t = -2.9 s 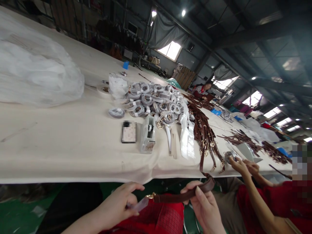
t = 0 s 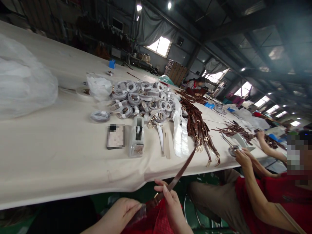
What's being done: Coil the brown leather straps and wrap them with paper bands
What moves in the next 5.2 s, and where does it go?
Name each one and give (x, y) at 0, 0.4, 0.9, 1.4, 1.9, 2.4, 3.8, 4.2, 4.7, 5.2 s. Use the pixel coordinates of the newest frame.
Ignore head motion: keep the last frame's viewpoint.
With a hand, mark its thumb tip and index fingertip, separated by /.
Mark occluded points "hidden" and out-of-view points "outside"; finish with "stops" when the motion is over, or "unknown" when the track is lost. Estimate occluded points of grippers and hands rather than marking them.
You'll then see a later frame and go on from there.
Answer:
brown leather strap: (173, 182) (177, 183) (178, 184) (177, 184) (177, 187) (177, 185) (172, 184) (184, 186) (185, 192) (183, 185)
translucent plastic sleeve: (138, 215) (137, 213) (138, 212) (137, 212) (132, 215) (133, 221) (136, 206) (140, 205) (136, 220) (143, 209)
left hand: (145, 203)/(131, 218) (138, 223)/(134, 221) (136, 225)/(134, 218) (136, 226)/(134, 219) (138, 211)/(133, 223) (141, 206)/(136, 232) (142, 211)/(140, 215) (146, 211)/(145, 218) (139, 224)/outside (148, 216)/(144, 224)
right hand: (165, 187)/(156, 190) (168, 187)/(159, 190) (168, 189)/(160, 192) (166, 188)/(158, 192) (164, 191)/(156, 195) (166, 190)/(158, 194) (147, 208)/(147, 206) (152, 205)/(154, 203) (155, 225)/(158, 218) (155, 211)/(158, 205)

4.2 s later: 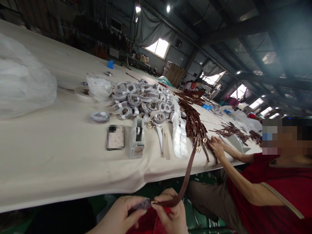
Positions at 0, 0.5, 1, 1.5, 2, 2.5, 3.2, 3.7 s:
brown leather strap: (184, 186) (186, 192) (183, 185) (189, 183) (182, 183) (182, 181) (168, 184) (165, 183)
translucent plastic sleeve: (141, 205) (138, 220) (145, 209) (142, 212) (142, 212) (146, 207) (141, 212) (141, 211)
left hand: (148, 211)/(146, 218) (141, 223)/outside (150, 216)/(145, 225) (147, 200)/(141, 226) (149, 197)/(146, 224) (150, 196)/(142, 218) (151, 213)/(144, 225) (144, 201)/(146, 216)
right hand: (154, 205)/(155, 203) (157, 224)/(160, 217) (157, 211)/(159, 205) (161, 206)/(163, 202) (157, 208)/(157, 205) (157, 197)/(156, 196) (146, 207)/(142, 215) (153, 188)/(147, 192)

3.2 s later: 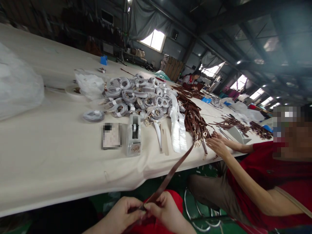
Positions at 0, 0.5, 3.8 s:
brown leather strap: (167, 181) (164, 179) (172, 165)
left hand: (149, 212)/(143, 223) (142, 200)/(145, 213) (168, 164)/(166, 181)
right hand: (144, 205)/(141, 212) (151, 185)/(146, 190) (186, 143)/(175, 143)

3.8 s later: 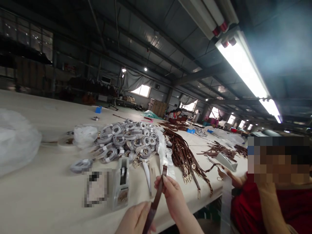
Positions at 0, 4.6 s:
brown leather strap: (156, 201) outside
left hand: (152, 200)/(153, 225) outside
right hand: (164, 176)/(158, 180) outside

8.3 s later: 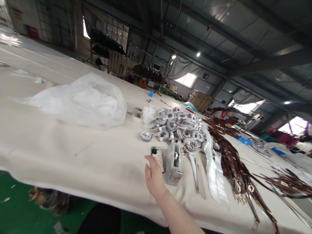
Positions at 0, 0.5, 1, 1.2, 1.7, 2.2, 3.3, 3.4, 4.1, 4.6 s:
brown leather strap: hidden (161, 208) (182, 219) (179, 228) (166, 205) (162, 212) outside outside outside outside
translucent plastic sleeve: hidden (161, 208) (182, 219) (179, 228) (166, 205) (162, 212) outside outside outside outside
right hand: (149, 168)/(146, 159) (162, 218)/(152, 222) outside (193, 223)/(185, 224) unknown

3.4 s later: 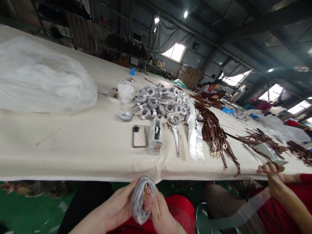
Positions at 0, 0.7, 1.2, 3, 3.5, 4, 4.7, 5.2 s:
brown leather strap: (143, 199) (152, 200) (153, 219) hidden hidden (159, 223) hidden hidden
translucent plastic sleeve: (143, 199) (152, 200) (153, 219) hidden hidden (160, 223) hidden hidden
left hand: (141, 176)/(151, 193) (154, 192)/(155, 182) (154, 195)/(155, 190) unknown
right hand: (152, 197)/(144, 186) (158, 207)/(157, 200) (152, 218)/(154, 208) (177, 163)/(176, 162) (182, 147)/(179, 149) (179, 145)/(181, 145) (178, 145)/(180, 145) (182, 145)/(183, 146)

